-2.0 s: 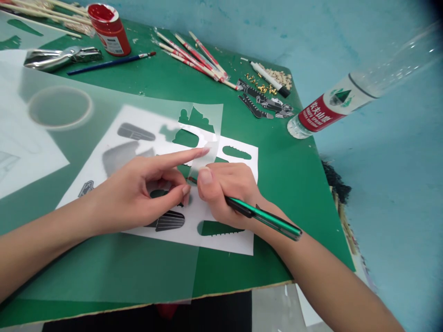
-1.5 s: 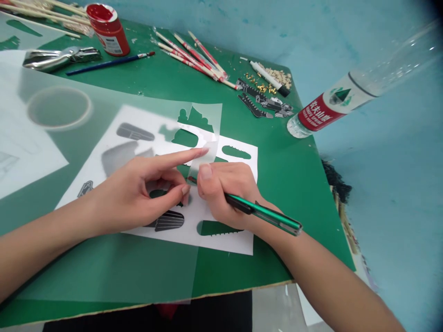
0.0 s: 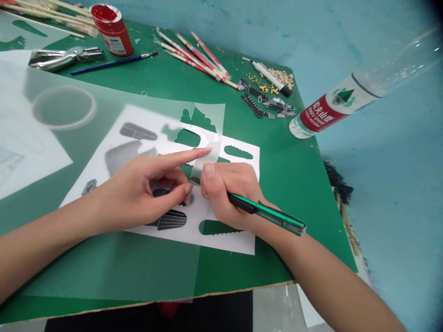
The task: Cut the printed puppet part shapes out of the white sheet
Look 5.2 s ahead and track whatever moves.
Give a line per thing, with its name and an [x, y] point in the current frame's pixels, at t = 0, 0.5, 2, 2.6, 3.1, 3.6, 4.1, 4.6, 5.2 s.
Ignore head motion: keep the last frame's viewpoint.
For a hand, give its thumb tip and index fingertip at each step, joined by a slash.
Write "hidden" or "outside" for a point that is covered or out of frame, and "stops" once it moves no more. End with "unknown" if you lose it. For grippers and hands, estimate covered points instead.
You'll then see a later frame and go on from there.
green utility knife: [251, 207] [251, 207] [258, 202] [265, 198] [268, 192] [267, 181] [265, 180] [262, 179] [263, 172]
translucent plastic sheet: [113, 184] [114, 184] [112, 183] [114, 173] [110, 170] [104, 174] [103, 176] [99, 176] [96, 175]
left hand: [187, 186]/[209, 149] [187, 186]/[209, 149] [187, 185]/[209, 145] [188, 175]/[197, 151] [191, 171]/[191, 174] [189, 180]/[194, 188] [189, 188]/[194, 185] [191, 187]/[194, 187] [191, 178]/[194, 185]
right hand: [204, 170]/[201, 204] [206, 169]/[205, 205] [215, 163]/[208, 204] [224, 155]/[216, 194] [235, 152]/[231, 196] [241, 138]/[232, 189] [242, 138]/[231, 187] [239, 138]/[230, 187] [226, 143]/[225, 163]

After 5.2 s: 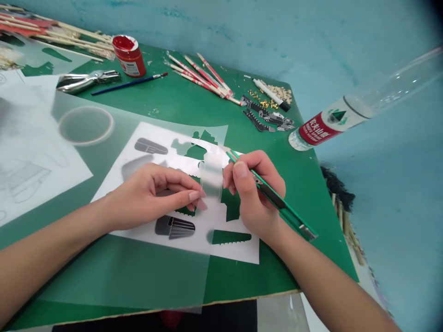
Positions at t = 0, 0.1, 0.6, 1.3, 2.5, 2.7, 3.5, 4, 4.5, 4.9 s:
green utility knife: [267, 190] [267, 186] [274, 191] [258, 227] [260, 206] [261, 205] [267, 202] [269, 202] [274, 187] [277, 187]
translucent plastic sheet: [121, 191] [121, 191] [117, 196] [112, 194] [122, 187] stops
left hand: [202, 192]/[204, 198] [203, 191]/[205, 196] [209, 186]/[205, 186] [201, 193]/[205, 185] [211, 179]/[218, 172] [212, 179]/[217, 174] [211, 177]/[216, 174] [211, 177]/[216, 175] [210, 175]/[215, 179] [210, 175]/[216, 179]
right hand: [235, 165]/[233, 180] [240, 166]/[233, 165] [233, 175]/[226, 210] [220, 194]/[222, 222] [223, 174]/[224, 205] [224, 173]/[226, 204] [231, 170]/[232, 202] [235, 169]/[232, 201] [247, 153]/[239, 194] [252, 152]/[244, 191]

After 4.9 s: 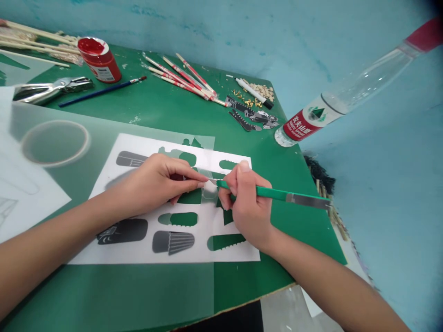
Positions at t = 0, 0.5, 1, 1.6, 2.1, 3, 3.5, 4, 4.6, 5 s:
green utility knife: [269, 193] [264, 204] [265, 205] [264, 201] [266, 206] [270, 196] [262, 208] stops
right hand: [241, 159]/[237, 198] [227, 174]/[229, 207] [228, 174]/[229, 207] [231, 170]/[231, 204] [230, 175]/[229, 206] [238, 163]/[236, 204] [225, 176]/[228, 208] stops

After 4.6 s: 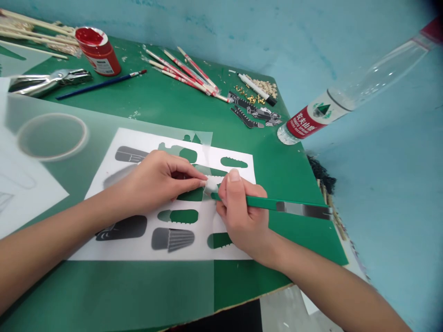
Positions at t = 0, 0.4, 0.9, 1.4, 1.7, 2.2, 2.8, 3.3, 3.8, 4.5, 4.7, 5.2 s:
green utility knife: [267, 204] [266, 207] [268, 209] [270, 204] [267, 205] [269, 197] [269, 199] [280, 193] [271, 191] [271, 224] [270, 225] [264, 230]
left hand: [203, 181]/[206, 186] [204, 181]/[205, 186] [205, 182]/[205, 187] [205, 181]/[206, 186] [204, 182]/[205, 187] [204, 182]/[205, 187] [204, 182]/[205, 186] [203, 182]/[208, 170] [200, 182]/[208, 171] stops
right hand: [231, 171]/[229, 204] [230, 173]/[228, 204] [238, 165]/[231, 197] [233, 172]/[232, 208] [229, 173]/[230, 206] [235, 165]/[231, 198] [233, 167]/[231, 205] [253, 157]/[245, 174] [214, 176]/[234, 203] [233, 193]/[229, 216] [232, 194]/[227, 216] [226, 202]/[227, 219]

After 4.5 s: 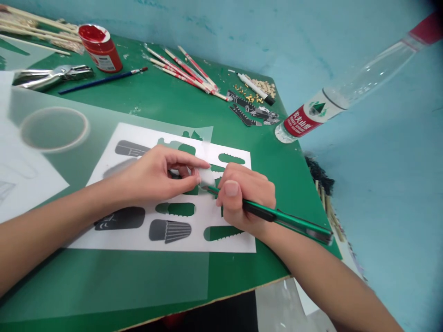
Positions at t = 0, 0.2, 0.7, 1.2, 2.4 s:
green utility knife: [263, 212] [262, 213] [257, 218] [247, 223] [259, 162]
left hand: [201, 180]/[207, 169] [201, 181]/[209, 169] [201, 180]/[207, 168] [199, 180]/[208, 168] [197, 169]/[201, 148]
right hand: [227, 182]/[224, 207] [227, 183]/[223, 207] [221, 191]/[223, 210] [199, 193]/[212, 210] [240, 135]/[227, 167]

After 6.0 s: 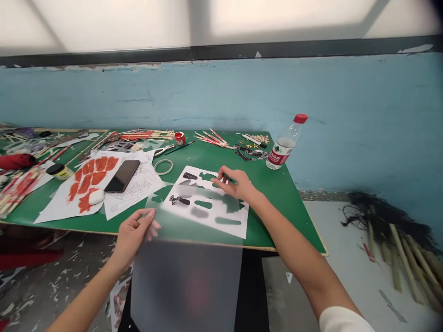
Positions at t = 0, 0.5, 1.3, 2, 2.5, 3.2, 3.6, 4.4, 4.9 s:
green utility knife: [229, 178] [226, 179] [225, 190] [222, 186] [222, 186] [221, 185] [220, 188] [217, 188] [234, 173]
translucent plastic sheet: [192, 258] [201, 243] [198, 213] [197, 212] [197, 212] [196, 209] [197, 212] [194, 215] [195, 218]
left hand: [155, 210]/[155, 212] [187, 205]/[184, 183] [200, 196]/[206, 185] [199, 196]/[206, 186] [199, 195]/[206, 184] [194, 191]/[200, 180] [199, 191]/[202, 179] [203, 190]/[204, 194] [202, 191]/[202, 195]
right hand: [214, 177]/[213, 177] [209, 177]/[209, 175] [209, 184]/[217, 187] [206, 196]/[213, 185] [206, 195]/[213, 185] [207, 190]/[211, 183] [209, 187]/[213, 184] [207, 184]/[212, 182] [220, 168]/[217, 173]

